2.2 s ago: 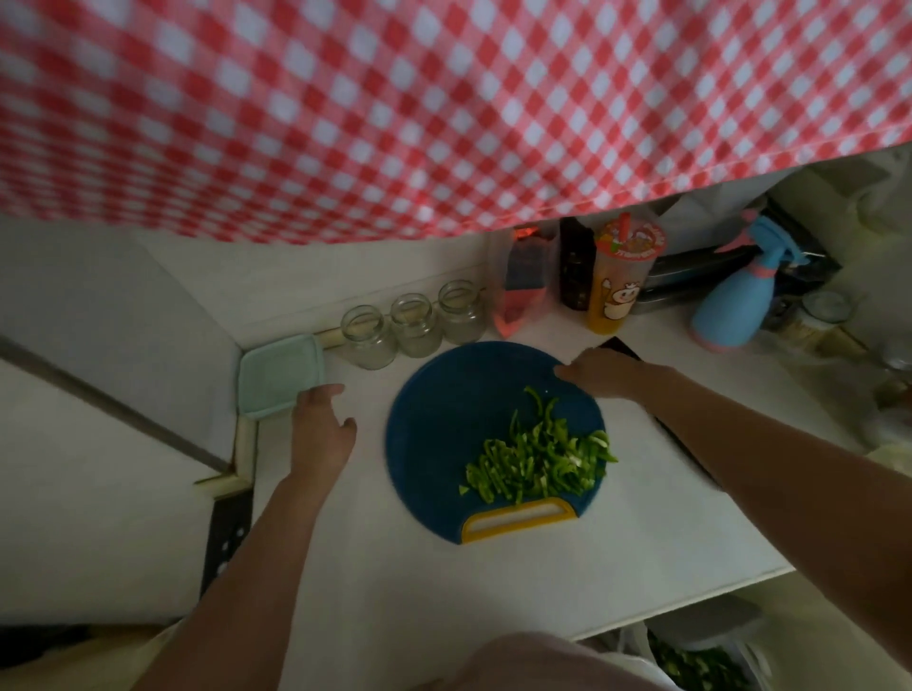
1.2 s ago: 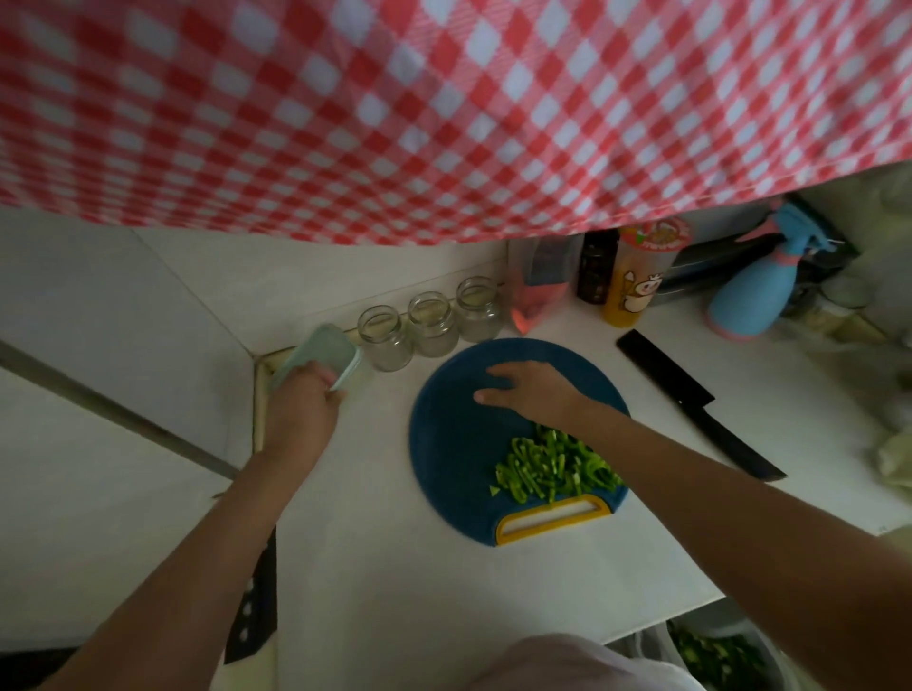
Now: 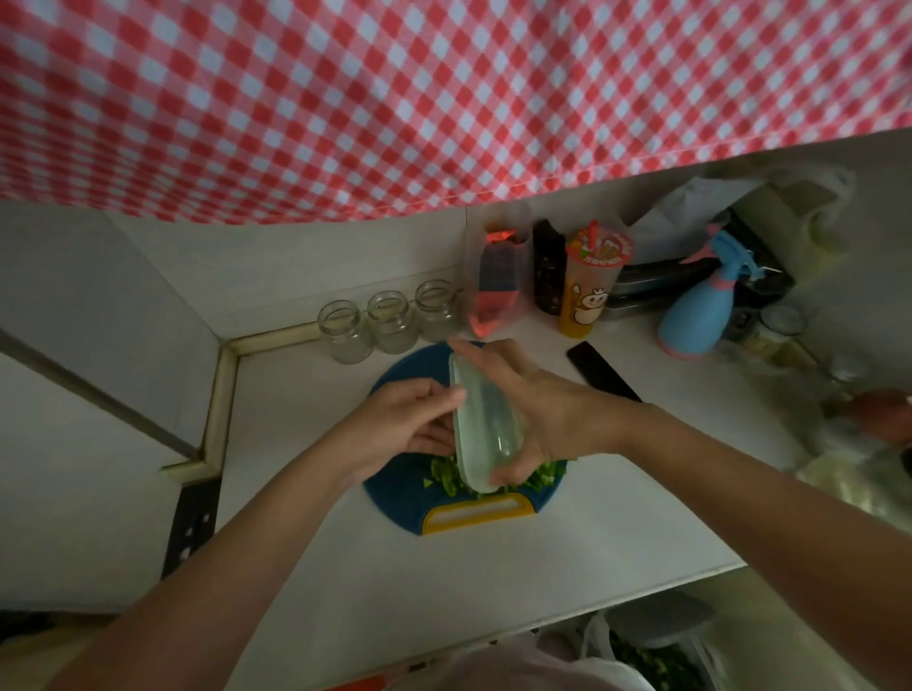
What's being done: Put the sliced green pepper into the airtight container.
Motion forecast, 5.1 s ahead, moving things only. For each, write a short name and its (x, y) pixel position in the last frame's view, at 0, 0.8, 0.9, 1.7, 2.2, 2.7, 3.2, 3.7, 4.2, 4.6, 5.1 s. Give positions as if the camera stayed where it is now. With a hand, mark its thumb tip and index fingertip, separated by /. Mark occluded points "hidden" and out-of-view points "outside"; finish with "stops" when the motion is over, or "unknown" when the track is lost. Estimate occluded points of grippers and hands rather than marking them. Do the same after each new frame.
clear plastic container: (490, 422) (506, 427) (504, 430) (474, 426) (475, 362) (433, 420) (451, 402) (541, 372) (557, 372) (562, 382) (574, 377)
mint green lid: (462, 423) (473, 429) (471, 432) (432, 431) (314, 414) (294, 476) stops
round blue cutting board: (459, 445) (459, 445) (459, 445) (459, 445) (459, 445) (459, 445) (459, 445) (459, 445) (462, 431) (464, 426) (412, 439)
sliced green pepper: (484, 476) (484, 476) (484, 476) (484, 476) (484, 476) (484, 476) (484, 476) (484, 476) (484, 476) (523, 439) (460, 468)
left hand: (468, 395)/(469, 413) (447, 362)/(470, 384) (444, 367)/(469, 388) (400, 365)/(436, 373) (270, 453)/(289, 447) (262, 530)/(254, 548) (423, 418)/(449, 445) (420, 395)/(410, 423) (372, 433)/(384, 453) (376, 432)/(394, 448) (309, 441)/(336, 455)
right hand: (487, 484)/(454, 335) (522, 501)/(454, 351) (522, 502)/(451, 357) (494, 487)/(430, 343) (462, 395)/(496, 290) (424, 460)/(441, 346) (441, 440)/(463, 326) (573, 390)/(567, 377) (582, 377)/(576, 365) (589, 377)/(578, 380) (614, 360)/(604, 376)

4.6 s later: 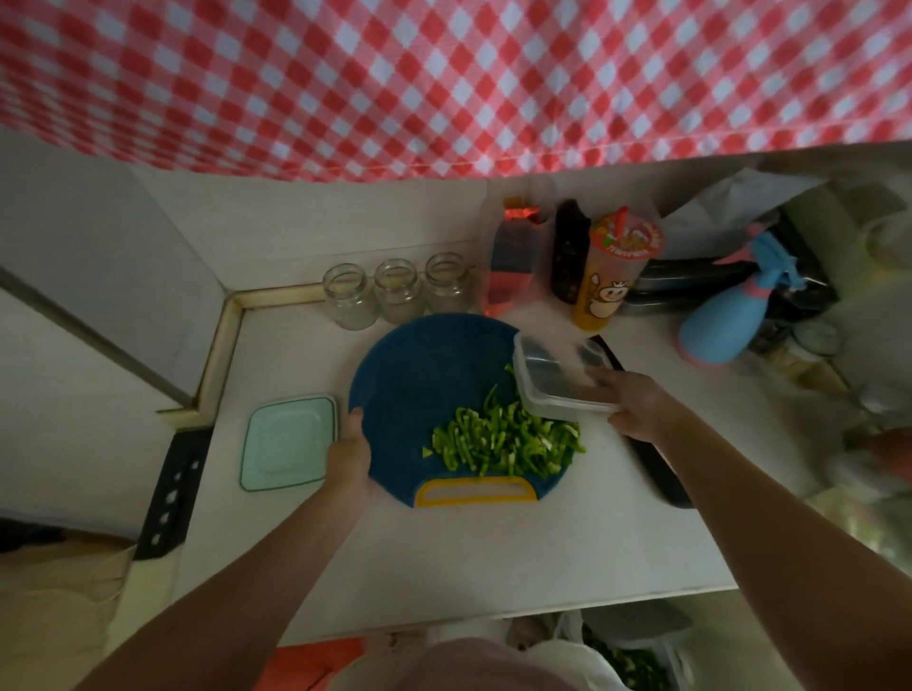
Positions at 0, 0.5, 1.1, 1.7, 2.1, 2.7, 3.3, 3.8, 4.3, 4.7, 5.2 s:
clear plastic container: (566, 376) (577, 375) (520, 419) (540, 422) stops
round blue cutting board: (456, 409) (392, 425) (323, 414) (375, 413) (385, 407) (406, 392) (391, 379) (385, 391) (391, 399) (385, 404) (383, 404)
sliced green pepper: (503, 437) (429, 461) (364, 443) (441, 425) (445, 411) (464, 399) (443, 384) (489, 395) (494, 386) (492, 391) (515, 440)
left hand: (366, 404)/(383, 422) (296, 405)/(323, 422) (235, 404)/(272, 402) (289, 414)/(330, 407) (299, 418)/(330, 409) (312, 403)/(343, 393) (298, 392)/(328, 386) (294, 407)/(328, 402) (300, 410)/(330, 402) (287, 419)/(319, 405) (279, 412)/(312, 403)
right hand: (595, 375)/(583, 376) (623, 360)/(610, 376) (564, 380)/(586, 369) (371, 449)/(378, 445) (428, 437)/(436, 437) (498, 416)/(503, 419) (472, 394)/(488, 388) (402, 419)/(405, 416) (481, 413)/(480, 413) (528, 411)/(529, 412) (431, 439)/(429, 328)

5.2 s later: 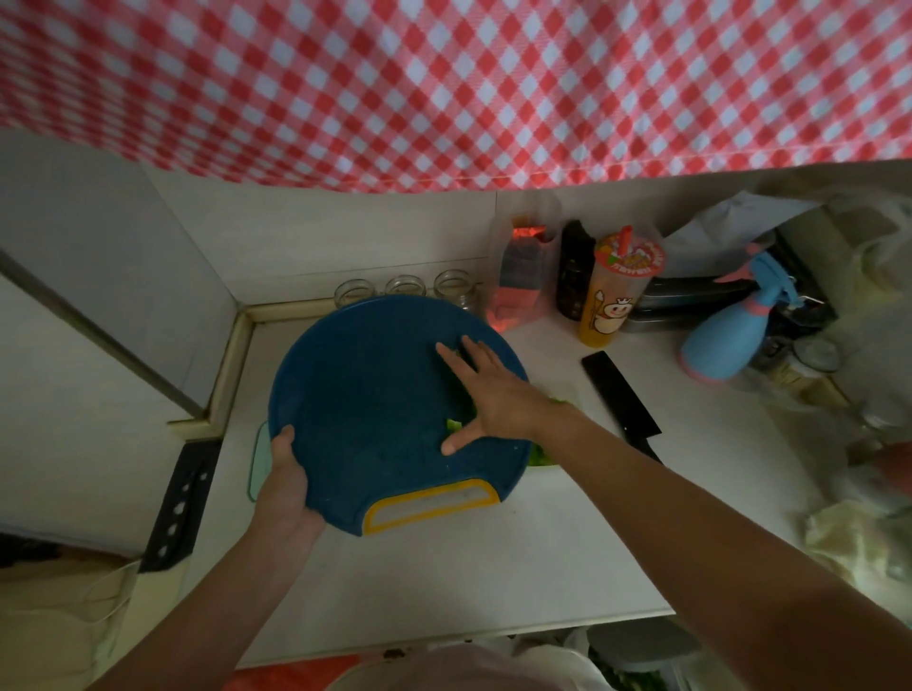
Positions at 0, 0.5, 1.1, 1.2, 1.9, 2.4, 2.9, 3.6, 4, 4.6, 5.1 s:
clear plastic container: (556, 427) (556, 427) (536, 430) (534, 431) (555, 410) (550, 421) (530, 420) (492, 425) (493, 425) (490, 427) (490, 434)
mint green lid: (261, 460) (261, 460) (261, 460) (261, 460) (261, 460) (261, 460) (261, 460) (294, 445) (348, 375) (490, 418) (491, 424)
round blue cutting board: (399, 413) (398, 408) (364, 393) (355, 394) (362, 456) (465, 476) (481, 473) stops
sliced green pepper: (533, 446) (531, 412) (536, 432) (535, 433) (563, 402) (548, 419) (529, 419) (492, 428) (493, 428) hidden hidden
left hand: (294, 422)/(325, 413) (297, 414)/(330, 409) (256, 404)/(285, 400) (243, 406)/(274, 405) (254, 437)/(283, 447) (367, 470)/(390, 476) (384, 491)/(378, 525) (334, 480)/(320, 484) (333, 402)/(327, 391) (436, 381)/(447, 391) (455, 393)/(448, 384)
right hand: (442, 450)/(440, 342) (481, 407)/(483, 402) (550, 395)/(544, 394) (552, 402)/(550, 401) (611, 404)/(608, 386) (610, 409)/(601, 399) (585, 417)/(567, 415) (536, 413)/(537, 426) (528, 370)/(530, 369) (532, 383)/(544, 376) (532, 397)/(530, 379)

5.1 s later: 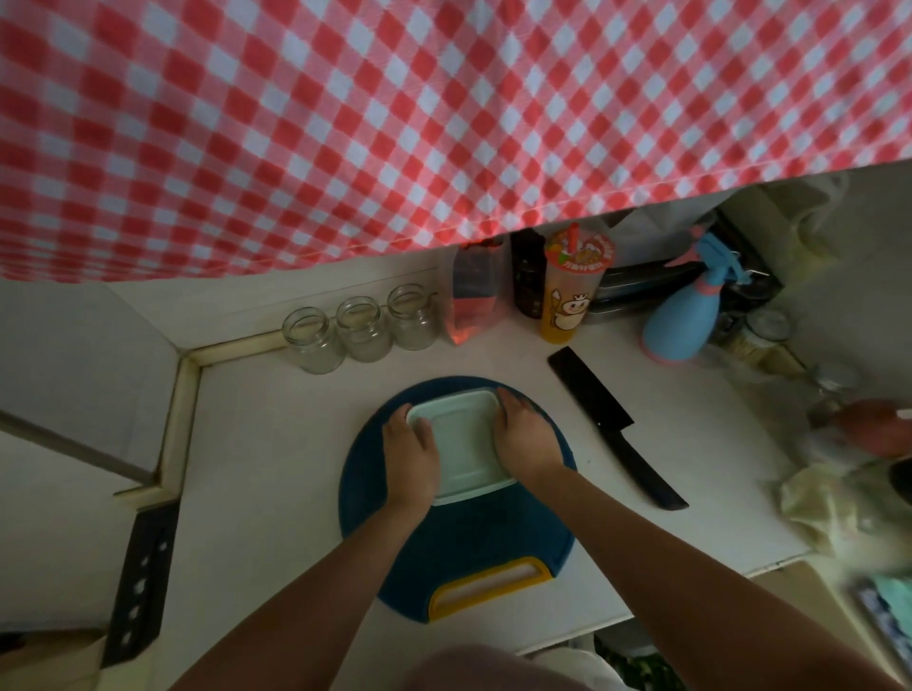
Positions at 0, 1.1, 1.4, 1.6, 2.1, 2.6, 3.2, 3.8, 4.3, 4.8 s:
clear plastic container: (465, 452) (475, 464) (475, 465) (479, 461) (470, 447) (455, 407) (487, 405) (425, 397) (258, 422) (228, 405)
mint green lid: (463, 445) (482, 474) (482, 489) (487, 494) (467, 491) (450, 451) (462, 463) (384, 436) (206, 429) (179, 403)
left hand: (422, 417)/(414, 407) (428, 405)/(436, 415) (445, 388)/(444, 421) (440, 391)/(450, 414) (424, 366)/(441, 388) (388, 388)/(421, 394) (425, 372)/(419, 434) (411, 421)/(415, 411) (251, 425)/(249, 435) (211, 414)/(209, 420)
right hand: (502, 408)/(498, 388) (476, 383)/(486, 403) (474, 359)/(485, 389) (478, 355)/(490, 397) (493, 344)/(501, 388) (508, 329)/(493, 374) (551, 370)/(518, 412) (472, 350)/(455, 401) (442, 497)/(419, 421) (442, 495)/(419, 421)

